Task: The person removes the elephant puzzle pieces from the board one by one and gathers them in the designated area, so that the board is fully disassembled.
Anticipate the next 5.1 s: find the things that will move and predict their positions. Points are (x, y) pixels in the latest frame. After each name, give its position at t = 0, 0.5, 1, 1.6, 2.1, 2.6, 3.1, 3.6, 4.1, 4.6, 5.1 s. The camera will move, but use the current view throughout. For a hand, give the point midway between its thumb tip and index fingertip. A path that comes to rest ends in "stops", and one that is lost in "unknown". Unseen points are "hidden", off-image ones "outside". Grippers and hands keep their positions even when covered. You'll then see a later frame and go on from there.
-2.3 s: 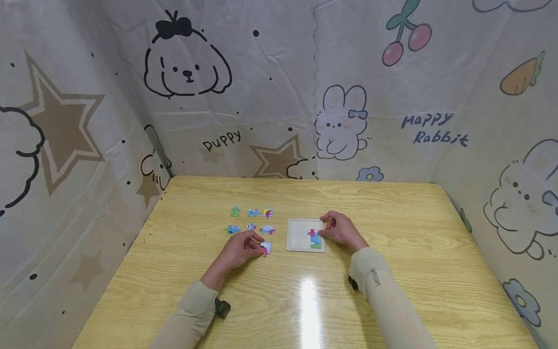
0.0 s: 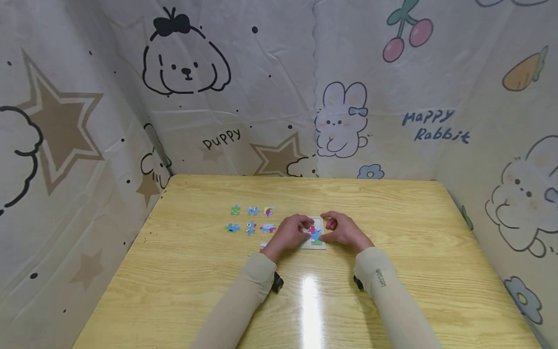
pink and blue puzzle piece: (315, 233) (314, 232) (315, 231) (315, 231) (316, 230) (315, 230) (312, 229) (304, 230) (277, 231) (257, 235) (249, 238)
left hand: (310, 227) (311, 228) (312, 229) (314, 228) (315, 226) (314, 225) (310, 225) (302, 226) (277, 228) (257, 232) (250, 235)

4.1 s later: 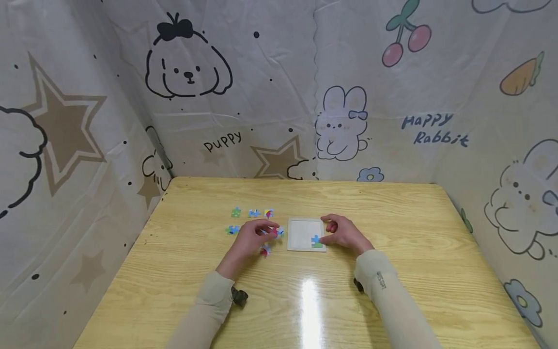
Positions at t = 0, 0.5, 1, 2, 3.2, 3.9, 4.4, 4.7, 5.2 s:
pink and blue puzzle piece: (277, 233) (258, 237) (250, 240) (248, 247) stops
left hand: (278, 230) (258, 234) (250, 237) (249, 244) (248, 244) (253, 238) (280, 238) (298, 237) (314, 241)

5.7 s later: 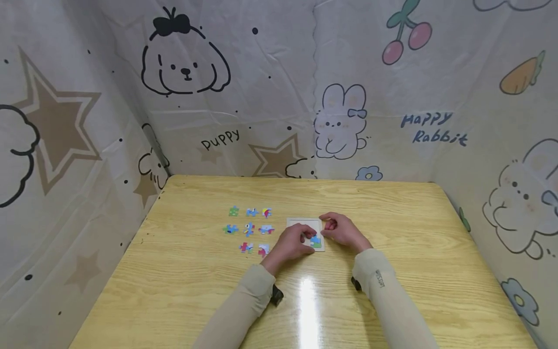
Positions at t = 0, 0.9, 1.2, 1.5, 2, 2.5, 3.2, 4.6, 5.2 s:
blue and green corner puzzle piece: (316, 242) (317, 241) (317, 241) (318, 242) (318, 241) (309, 241) (257, 244) (227, 247) (228, 247)
left hand: (314, 241) (314, 239) (315, 240) (317, 242) (315, 239) (307, 237) (257, 241) (227, 244) (228, 243)

